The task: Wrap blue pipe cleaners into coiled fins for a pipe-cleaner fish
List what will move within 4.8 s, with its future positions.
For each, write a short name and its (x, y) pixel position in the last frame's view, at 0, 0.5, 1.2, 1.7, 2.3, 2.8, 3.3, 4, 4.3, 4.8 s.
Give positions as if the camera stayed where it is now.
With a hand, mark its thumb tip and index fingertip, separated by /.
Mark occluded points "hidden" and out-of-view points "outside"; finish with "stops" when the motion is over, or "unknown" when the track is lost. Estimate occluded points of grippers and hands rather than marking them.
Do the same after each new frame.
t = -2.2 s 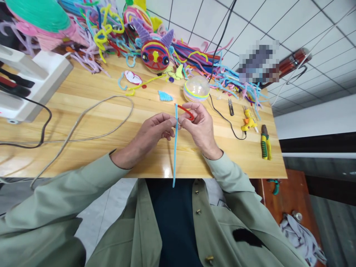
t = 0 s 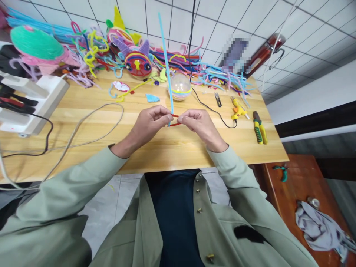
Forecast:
light blue pipe cleaner: (168, 73) (179, 90) (200, 94) (206, 98) (196, 91) (194, 90) (194, 91) (192, 93) (201, 101) (210, 100)
bent red pipe cleaner frame: (176, 120) (186, 132) (204, 129) (209, 131) (204, 125) (204, 126) (204, 126) (203, 126) (204, 134) (203, 135)
left hand: (174, 118)/(171, 120) (185, 129)/(181, 132) (200, 126)/(196, 130) (207, 127)/(200, 132) (197, 122)/(195, 126) (198, 123)/(193, 126) (199, 124)/(193, 127) (197, 124)/(193, 128) (200, 130)/(194, 135) (195, 131)/(194, 135)
right hand: (176, 117)/(179, 123) (186, 129)/(191, 134) (205, 126)/(204, 121) (204, 125)/(202, 129) (211, 120)/(209, 128) (210, 121)/(206, 128) (211, 122)/(203, 127) (210, 122)/(201, 129) (204, 117)/(201, 120) (195, 123)/(200, 123)

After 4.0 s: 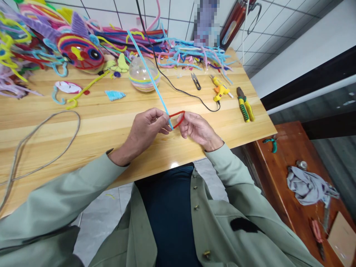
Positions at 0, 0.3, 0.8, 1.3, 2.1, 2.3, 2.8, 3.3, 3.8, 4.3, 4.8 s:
light blue pipe cleaner: (152, 79) (167, 88) (178, 84) (179, 82) (202, 151) (192, 149) (185, 140) (176, 138) (179, 133) (180, 134) (184, 131)
bent red pipe cleaner frame: (178, 117) (181, 126) (179, 128) (178, 127) (173, 114) (174, 113) (172, 111) (173, 108) (168, 107) (170, 108) (172, 107)
left hand: (170, 117)/(167, 122) (175, 123)/(171, 130) (171, 124)/(170, 130) (171, 124)/(169, 129) (167, 119)/(167, 123) (167, 119)/(167, 120) (165, 114)/(165, 117) (165, 106)/(165, 115) (164, 110)/(162, 115) (166, 111)/(164, 116) (165, 117)/(166, 110)
right hand: (183, 111)/(178, 121) (174, 107)/(174, 111) (165, 116)/(174, 115) (164, 116)/(175, 115) (173, 124)/(170, 126) (174, 124)/(172, 126) (177, 122)/(174, 121) (163, 116)/(173, 120) (165, 122)/(172, 124) (165, 121)/(173, 125) (170, 119)/(177, 123)

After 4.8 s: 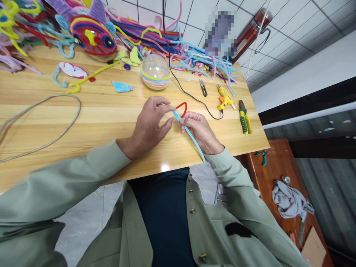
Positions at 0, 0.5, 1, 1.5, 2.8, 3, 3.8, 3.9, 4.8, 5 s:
light blue pipe cleaner: (190, 134) (190, 136) (191, 138) (211, 129) (194, 84) (196, 88) (176, 147) (177, 146) (175, 146) (180, 138)
bent red pipe cleaner frame: (182, 109) (179, 113) (180, 113) hidden (177, 128) (177, 128) (176, 117) (177, 117) (175, 120) (178, 118)
left hand: (172, 118)/(174, 111) (172, 117)/(173, 121) (173, 119)/(173, 121) (174, 119)/(175, 123) (172, 121)/(172, 122) (171, 121)/(171, 122) (175, 114)/(172, 117) (176, 114)/(172, 117) (178, 116)/(168, 120) (173, 109)/(168, 116)
right hand: (178, 120)/(184, 126) (176, 123)/(182, 126) (176, 124)/(182, 126) (181, 113)/(178, 122) (173, 110)/(177, 113) (172, 110)/(179, 115) (175, 125)/(170, 123) (176, 125)/(171, 123) (176, 128)/(169, 126) (177, 124)/(176, 117)

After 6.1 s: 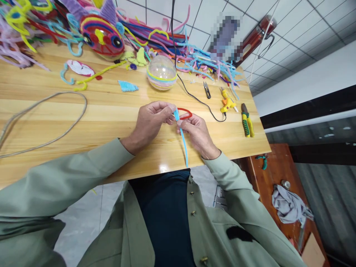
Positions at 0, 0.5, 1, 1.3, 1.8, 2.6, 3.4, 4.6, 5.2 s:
light blue pipe cleaner: (182, 133) (185, 134) (185, 135) (186, 135) (184, 134) (187, 132) (191, 138) (184, 133) (185, 135)
left hand: (178, 106)/(173, 113) (187, 114)/(175, 115) (181, 114)/(175, 118) (182, 109)/(174, 117) (178, 109)/(171, 118) (176, 122)/(176, 124) (174, 120)/(178, 121) (183, 117)/(177, 118) (187, 118)/(178, 119)
right hand: (175, 122)/(178, 121) (178, 122)/(180, 123) (176, 123)/(180, 125) (176, 124)/(180, 124) (175, 122)/(178, 126) (180, 122)/(182, 124) (182, 120)/(183, 127) (178, 120)/(180, 125) (178, 121)/(181, 128)

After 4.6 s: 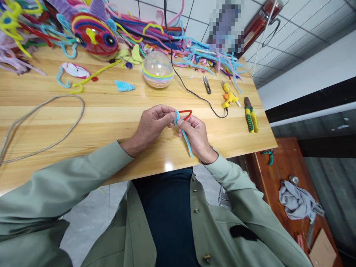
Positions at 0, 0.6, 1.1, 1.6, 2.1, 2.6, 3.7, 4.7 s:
light blue pipe cleaner: (183, 131) (184, 134) (183, 131) (181, 132) (181, 131) (181, 131) (182, 126) (165, 113)
bent red pipe cleaner frame: (186, 114) (186, 115) (183, 110) (181, 111) (184, 114) (182, 112) (180, 106) (163, 96)
blue coiled triangular fin: (124, 87) (124, 87) (124, 87) (124, 87) (124, 87) (124, 87) (124, 87) (131, 94)
left hand: (181, 115)/(175, 116) (184, 116)/(176, 118) (176, 111)/(172, 114) (176, 111)/(171, 115) (177, 108)/(173, 116) (175, 112)/(170, 121) (170, 109)/(167, 123) (132, 101)/(125, 92)
right hand: (176, 119)/(179, 124) (175, 119)/(180, 127) (176, 119)/(179, 124) (174, 120)/(178, 124) (174, 122)/(179, 127) (173, 121)/(179, 127) (175, 120)/(181, 125) (156, 107)/(164, 112)

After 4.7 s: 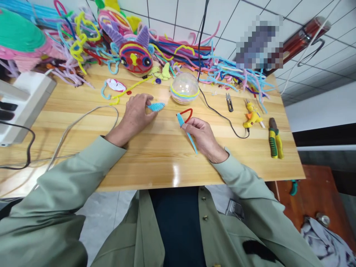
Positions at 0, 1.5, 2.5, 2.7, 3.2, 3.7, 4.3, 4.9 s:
bent red pipe cleaner frame: (187, 115) (185, 109) (177, 119) (178, 118) (175, 116) (176, 117) (177, 122) (181, 112)
blue coiled triangular fin: (156, 107) (179, 118) (176, 122) (176, 121) (174, 120) (176, 121) (161, 109) (135, 91)
left hand: (157, 113)/(152, 106) (180, 125)/(176, 128) (173, 125)/(174, 133) (175, 127)/(177, 134) (174, 123)/(174, 130) (177, 125)/(173, 132) (163, 110)/(159, 120) (179, 117)/(173, 127)
right hand: (179, 125)/(185, 129) (177, 121)/(185, 126) (179, 133)/(184, 135) (178, 131)/(184, 134) (180, 129)/(184, 131) (177, 129)/(182, 130) (179, 132)/(180, 132) (183, 125)/(185, 125)

